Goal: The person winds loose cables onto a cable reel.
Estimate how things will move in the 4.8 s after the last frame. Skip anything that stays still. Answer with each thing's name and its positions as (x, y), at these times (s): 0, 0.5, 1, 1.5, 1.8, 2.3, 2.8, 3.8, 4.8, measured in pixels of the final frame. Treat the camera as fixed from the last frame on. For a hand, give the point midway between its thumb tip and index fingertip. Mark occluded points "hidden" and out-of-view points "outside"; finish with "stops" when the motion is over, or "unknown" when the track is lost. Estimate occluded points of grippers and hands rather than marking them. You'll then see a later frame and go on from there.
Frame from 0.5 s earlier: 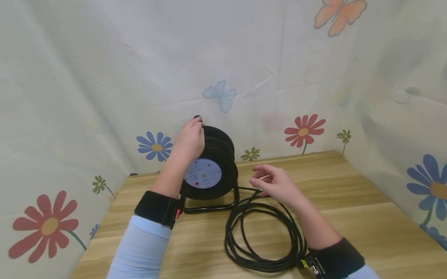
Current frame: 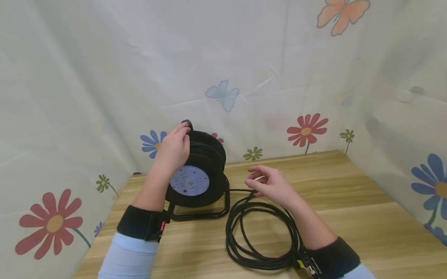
black cable reel: (196, 172) (186, 184) (176, 182) (175, 181) (174, 182) (175, 182) (175, 182) (173, 186) (175, 181)
black cable with white plug: (263, 232) (263, 236) (255, 232) (258, 230) (258, 230) (258, 230) (258, 229) (265, 218) (272, 203)
left hand: (194, 133) (182, 142) (170, 140) (170, 140) (171, 141) (171, 140) (171, 140) (169, 144) (171, 140)
right hand: (249, 175) (244, 183) (235, 180) (245, 180) (257, 184) (267, 197) (278, 209) (283, 196) (287, 182)

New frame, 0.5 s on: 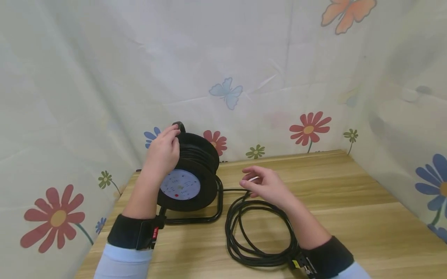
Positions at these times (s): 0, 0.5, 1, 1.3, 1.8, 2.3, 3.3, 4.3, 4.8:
black cable reel: (187, 175) (177, 173) (176, 172) (176, 173) (177, 173) (176, 173) (174, 177) (176, 172) (175, 172)
black cable with white plug: (261, 229) (253, 225) (257, 224) (257, 224) (257, 224) (257, 223) (264, 213) (273, 199) (275, 199)
left hand: (184, 135) (173, 133) (173, 133) (173, 133) (174, 133) (174, 133) (172, 137) (174, 132) (175, 134)
right hand: (243, 177) (235, 173) (245, 174) (257, 179) (267, 192) (277, 204) (283, 193) (288, 179) (285, 166)

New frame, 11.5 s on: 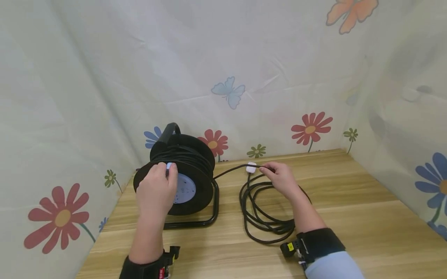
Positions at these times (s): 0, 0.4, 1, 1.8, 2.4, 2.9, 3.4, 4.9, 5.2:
black cable with white plug: (271, 205) (270, 207) (261, 211) (256, 210) (261, 206) (267, 205) stops
left hand: (176, 171) (191, 174) (211, 189) (210, 191) (211, 193) (211, 194) (211, 194) (210, 206) (207, 211)
right hand: (262, 169) (252, 170) (234, 175) (243, 174) (268, 169) (289, 163) (305, 164) (291, 161) (286, 161)

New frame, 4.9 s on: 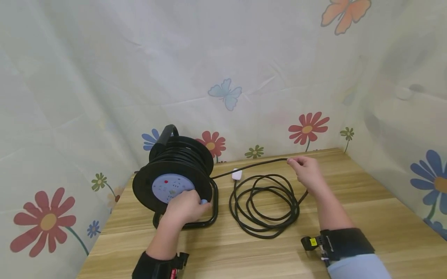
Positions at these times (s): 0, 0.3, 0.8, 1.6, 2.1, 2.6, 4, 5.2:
black cable with white plug: (265, 204) (265, 204) (264, 205) (256, 207) (251, 207) (247, 208) (246, 209) (270, 202)
left hand: (208, 207) (205, 212) (200, 216) (183, 221) (172, 220) (159, 215) (146, 204) (146, 209)
right hand: (289, 161) (284, 161) (275, 162) (259, 165) (250, 167) (239, 172) (247, 173) (297, 165)

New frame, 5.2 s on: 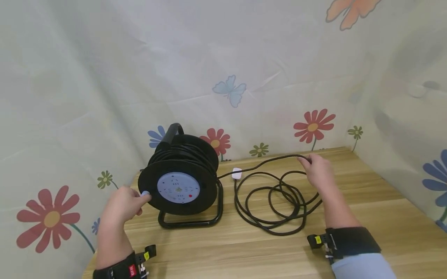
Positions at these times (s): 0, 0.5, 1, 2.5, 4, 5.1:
black cable with white plug: (275, 198) (285, 200) (291, 200) (288, 200) (283, 201) (279, 201)
left hand: (150, 202) (150, 201) (150, 201) (150, 189) (162, 175) (170, 175)
right hand: (303, 161) (318, 166) (328, 162) (315, 160) (296, 159) (284, 160)

